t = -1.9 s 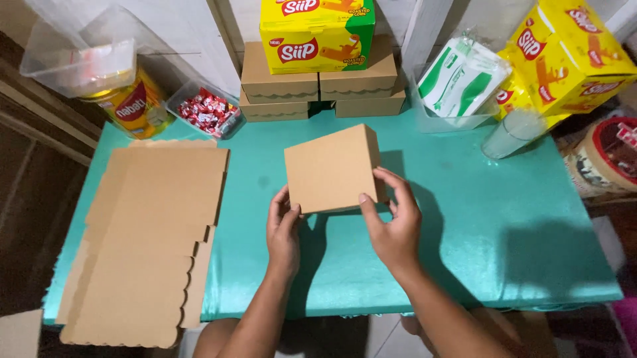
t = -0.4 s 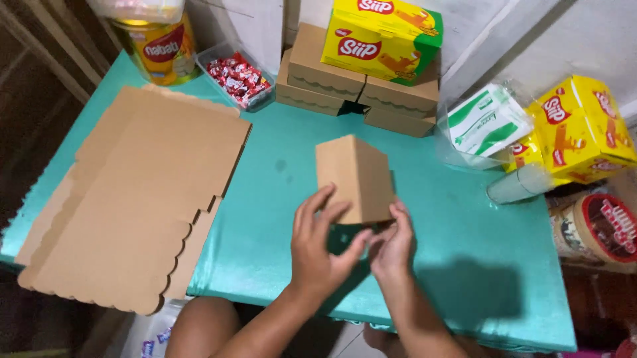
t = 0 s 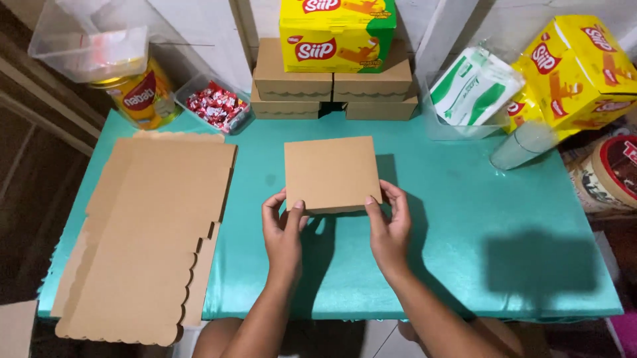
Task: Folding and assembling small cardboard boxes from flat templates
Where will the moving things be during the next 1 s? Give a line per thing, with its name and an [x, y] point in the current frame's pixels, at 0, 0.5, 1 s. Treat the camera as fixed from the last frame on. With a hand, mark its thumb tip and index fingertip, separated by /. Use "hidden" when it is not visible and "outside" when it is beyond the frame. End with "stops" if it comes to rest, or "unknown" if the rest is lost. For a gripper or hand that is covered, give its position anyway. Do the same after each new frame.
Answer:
right hand: [367, 198]/[379, 182] [329, 218]/[335, 192] [365, 191]/[359, 187]

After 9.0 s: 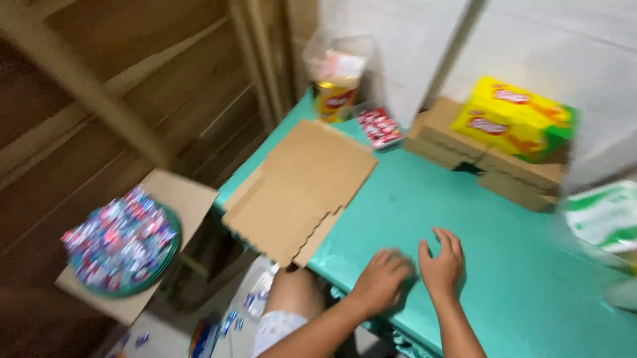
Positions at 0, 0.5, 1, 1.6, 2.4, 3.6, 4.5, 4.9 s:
flat cardboard box template: [297, 189] [297, 189] [292, 184] [312, 180] [442, 232] [462, 259] [450, 286] [443, 304]
left hand: [404, 283]/[412, 270] [417, 281]/[419, 261] [425, 293]/[423, 276] [416, 279]/[413, 269] [335, 212]/[350, 212] [427, 244]/[426, 224] [364, 264]/[376, 249] [332, 291]/[357, 278]
right hand: [422, 244]/[431, 230] [265, 255]/[267, 224] [266, 249]/[267, 234] [299, 199]/[302, 207] [504, 285]/[496, 275] [429, 252]/[444, 238] [520, 336]/[512, 307] outside/[516, 350]

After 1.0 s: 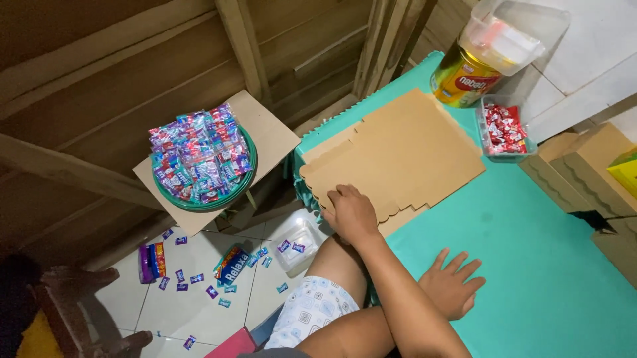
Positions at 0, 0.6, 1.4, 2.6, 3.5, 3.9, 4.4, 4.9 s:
flat cardboard box template: [393, 159] [430, 166] [566, 282] [548, 307] [524, 330] [513, 347] outside [562, 327]
left hand: [486, 322]/[489, 304] [488, 308]/[485, 295] [408, 199]/[423, 204] [500, 270]/[505, 249] [421, 264]/[439, 253] [378, 278]/[410, 276] [401, 283]/[419, 279] [466, 222]/[462, 222]
right hand: [326, 212]/[331, 196] [389, 177]/[389, 186] outside/[622, 357] [496, 278]/[517, 269] outside outside outside outside

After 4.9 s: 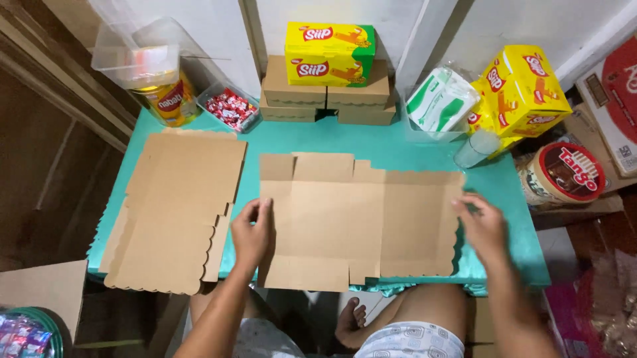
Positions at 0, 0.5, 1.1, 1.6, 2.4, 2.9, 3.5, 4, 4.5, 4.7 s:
left hand: [266, 203]/[268, 203] [309, 208]/[305, 193] [330, 209]/[319, 187] [320, 204]/[308, 184] [289, 274]/[290, 238] [282, 266]/[283, 240] [294, 228]/[292, 214] [288, 218]/[295, 217] [286, 218]/[295, 211] [277, 231]/[284, 222]
right hand: [453, 204]/[458, 204] [393, 208]/[401, 192] [348, 214]/[363, 192] [400, 204]/[414, 187] [331, 258]/[330, 233] [291, 267]/[293, 237] [309, 231]/[313, 211] [293, 225]/[310, 195] [314, 230]/[328, 201] [336, 268]/[338, 230]

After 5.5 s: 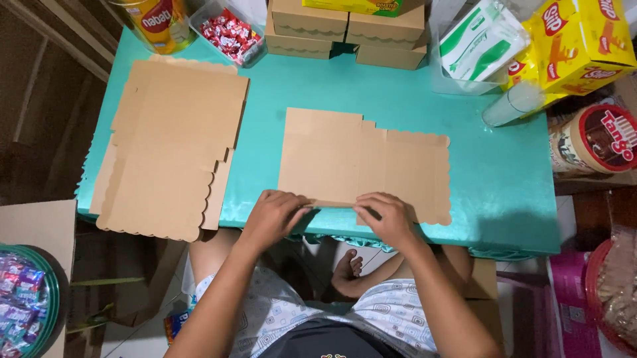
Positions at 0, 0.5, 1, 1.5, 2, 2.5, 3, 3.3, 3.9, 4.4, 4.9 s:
flat cardboard box template: [364, 170] [365, 168] [366, 164] [364, 161] [362, 163] [364, 163] [364, 163] [365, 163] [362, 160] [363, 160] [358, 156]
left hand: [308, 209]/[306, 204] [311, 183]/[308, 169] [307, 177]/[310, 169] [290, 170]/[300, 161] [352, 203]/[349, 197] [356, 195]/[365, 188] [356, 194]/[365, 184] [362, 192]/[365, 184] [360, 193]/[360, 167] [360, 191]/[364, 164] [365, 199]/[365, 195]
right hand: [359, 207]/[355, 206] [352, 188]/[350, 179] [315, 184]/[310, 174] [371, 200]/[373, 181] [376, 209]/[376, 190] [378, 207]/[375, 198] [378, 204]/[374, 200] [382, 193]/[380, 192] [376, 181]/[382, 173] [364, 182]/[377, 156] [398, 203]/[403, 186]

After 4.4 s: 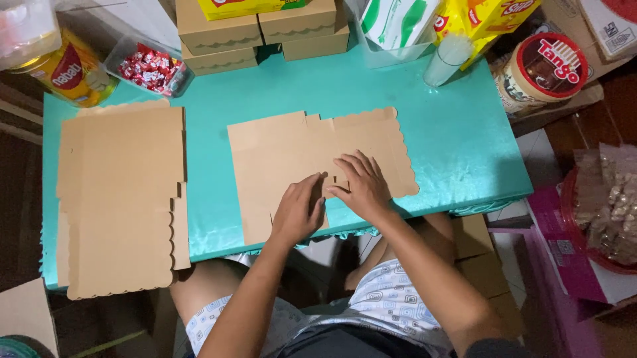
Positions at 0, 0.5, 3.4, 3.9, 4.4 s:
flat cardboard box template: [321, 168] [315, 166] [321, 186] [313, 177] [314, 174]
left hand: [323, 199]/[321, 173] [326, 206]/[329, 202] [244, 163]/[230, 129] [230, 162]/[227, 149] [239, 169]/[236, 166]
right hand: [329, 189]/[337, 161] [367, 202]/[368, 185] unknown

